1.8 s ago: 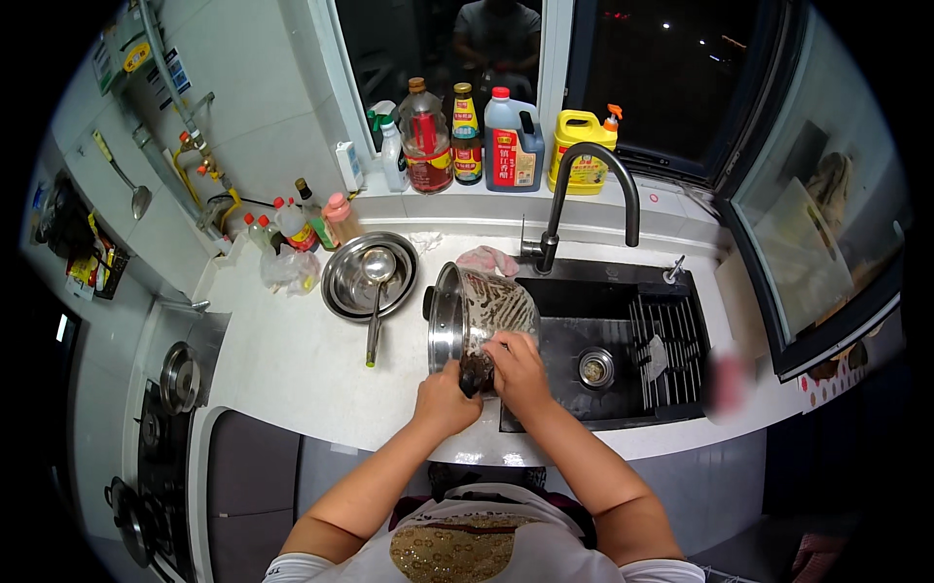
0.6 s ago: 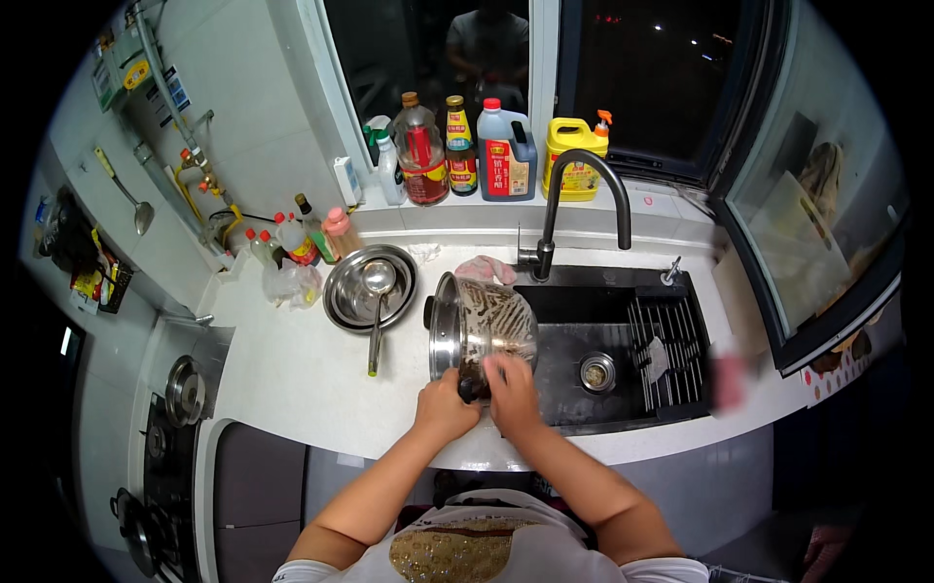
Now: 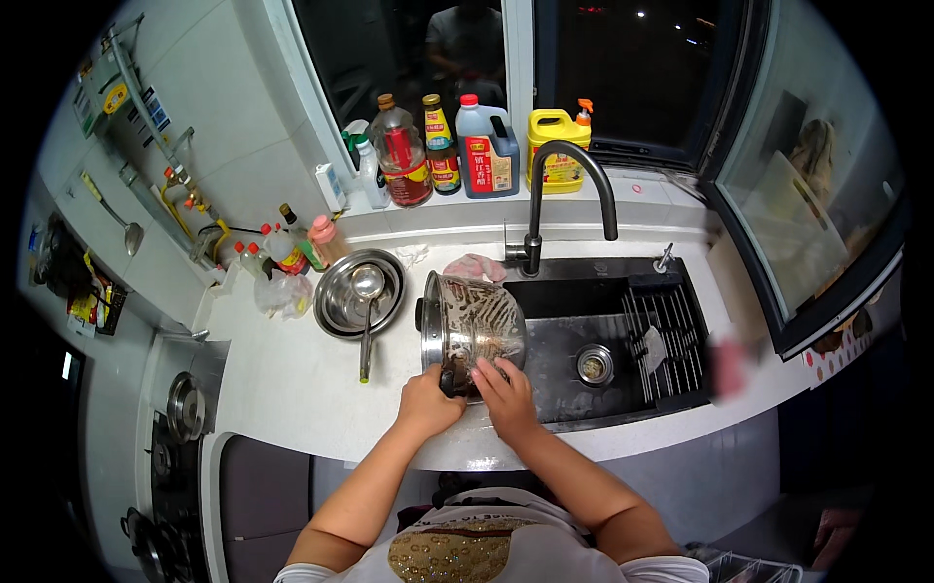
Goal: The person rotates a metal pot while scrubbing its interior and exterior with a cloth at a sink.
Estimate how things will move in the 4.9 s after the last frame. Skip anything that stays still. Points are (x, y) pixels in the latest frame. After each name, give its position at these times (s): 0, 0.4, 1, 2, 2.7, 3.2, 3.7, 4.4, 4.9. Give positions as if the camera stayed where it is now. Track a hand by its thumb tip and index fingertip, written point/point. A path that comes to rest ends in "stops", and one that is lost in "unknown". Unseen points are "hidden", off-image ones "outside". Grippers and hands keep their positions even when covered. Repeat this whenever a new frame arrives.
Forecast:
small gray scrubbing cloth: (480, 367) (484, 371) (502, 332) (501, 355) (507, 344) (495, 350) (492, 355) (489, 337) (501, 306)
left hand: (457, 400)/(444, 374) (457, 394)/(443, 370) (465, 388)/(445, 369) (476, 378)/(460, 358) (478, 395)/(456, 368) (465, 407)/(448, 380) (445, 406)/(442, 380) (443, 415)/(439, 389) (454, 422)/(444, 393)
right hand: (488, 389)/(475, 370) (492, 391)/(479, 374) (506, 356)/(499, 334) (506, 367)/(500, 353) (508, 359)/(502, 347) (498, 368)/(486, 355) (494, 372)/(482, 359) (482, 354)/(480, 339) (496, 321)/(491, 308)

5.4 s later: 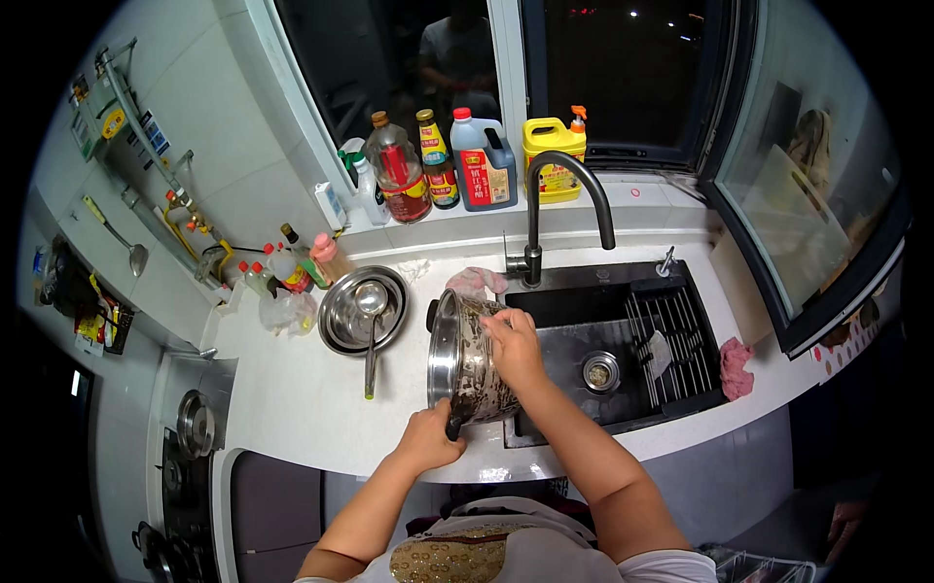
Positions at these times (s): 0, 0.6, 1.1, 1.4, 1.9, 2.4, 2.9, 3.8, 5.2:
small gray scrubbing cloth: (495, 319) (469, 372) (473, 362) (493, 297) (517, 333) (526, 342) (528, 335) (518, 348) (480, 354)
right hand: (495, 337)/(484, 322) (464, 380)/(455, 367) (468, 366)/(462, 360) (488, 311)/(484, 305) (519, 335)/(513, 328) (527, 341)/(524, 333) (528, 334)/(527, 327) (521, 357)/(514, 345) (482, 369)/(476, 362)

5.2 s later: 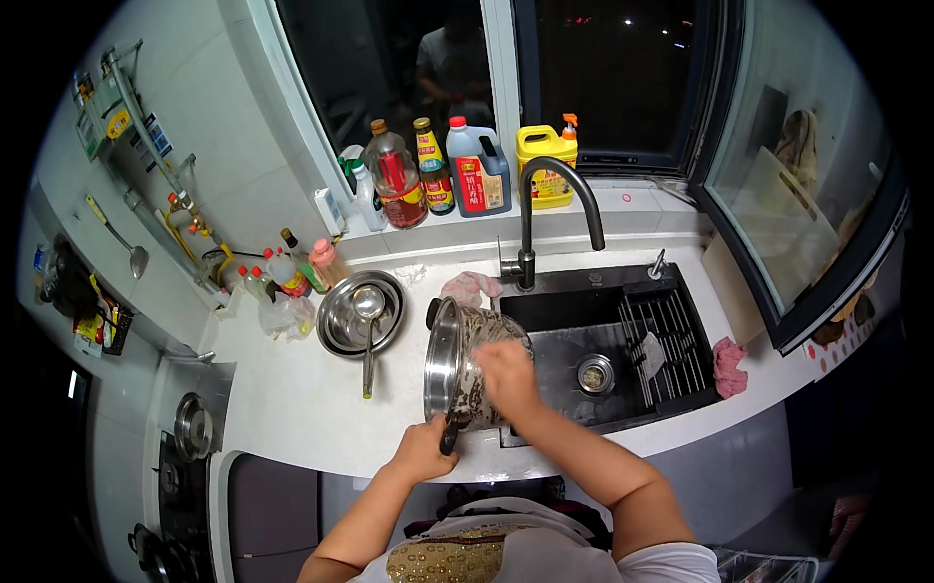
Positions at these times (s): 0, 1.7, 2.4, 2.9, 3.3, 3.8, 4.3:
steel pot with black handles: (476, 364) (463, 352) (470, 340) stops
left hand: (454, 453)/(444, 424) (440, 431)/(436, 405) (451, 404)/(444, 380) (460, 395)/(446, 377) stops
right hand: (479, 365)/(473, 359) (462, 391)/(451, 380) (463, 382)/(458, 376) (479, 366)/(476, 359) (467, 356)/(462, 349) (476, 353)/(468, 348) (468, 372)/(460, 368)

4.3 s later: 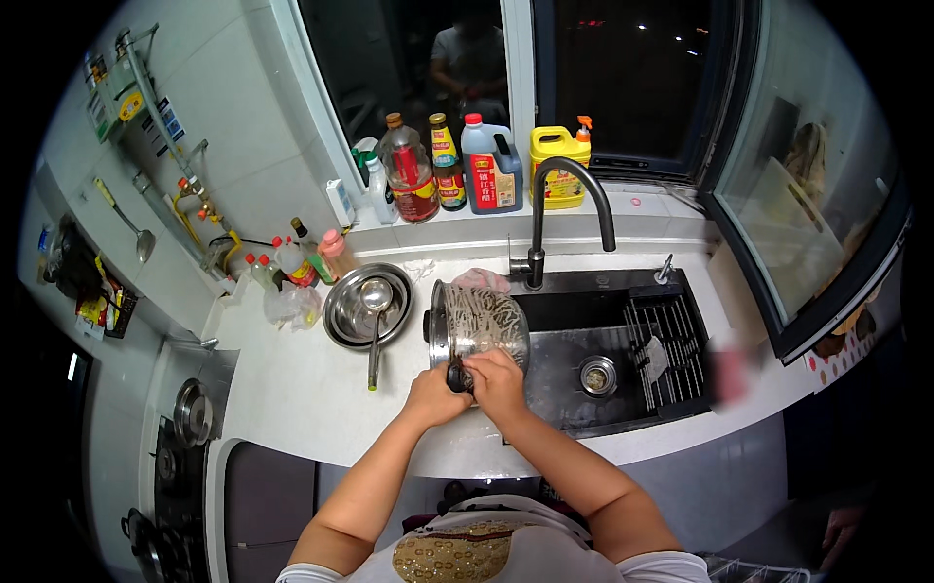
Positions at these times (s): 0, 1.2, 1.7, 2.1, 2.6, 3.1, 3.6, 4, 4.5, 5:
small gray scrubbing cloth: hidden (472, 347) (471, 348) (468, 348) (482, 330) (467, 347) (467, 351) (467, 355) stops
right hand: (474, 367)/(466, 362) (475, 349)/(472, 344) (477, 344)/(474, 340) (470, 345)/(469, 339) (480, 331)/(477, 324) (477, 357)/(469, 346) (477, 370)/(468, 351) (476, 374)/(467, 354) (474, 373)/(463, 358) (481, 372)/(470, 358)

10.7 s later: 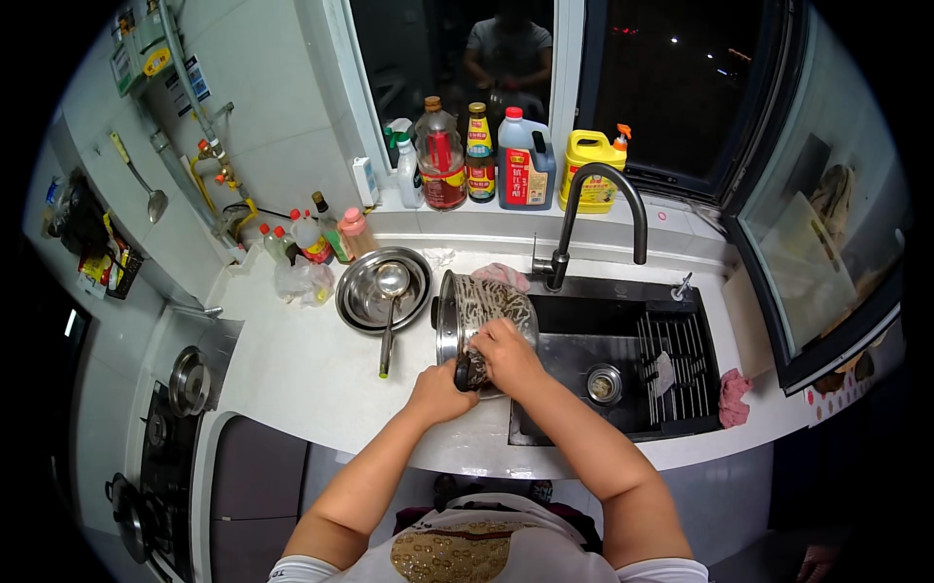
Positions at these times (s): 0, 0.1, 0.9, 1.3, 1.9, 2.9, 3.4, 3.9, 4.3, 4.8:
right hand: (485, 351)/(475, 343) (487, 348)/(476, 342) (466, 335)/(469, 334) (470, 334)/(472, 335) (463, 328)/(468, 331) (480, 354)/(481, 349) (480, 348)/(483, 346) stops

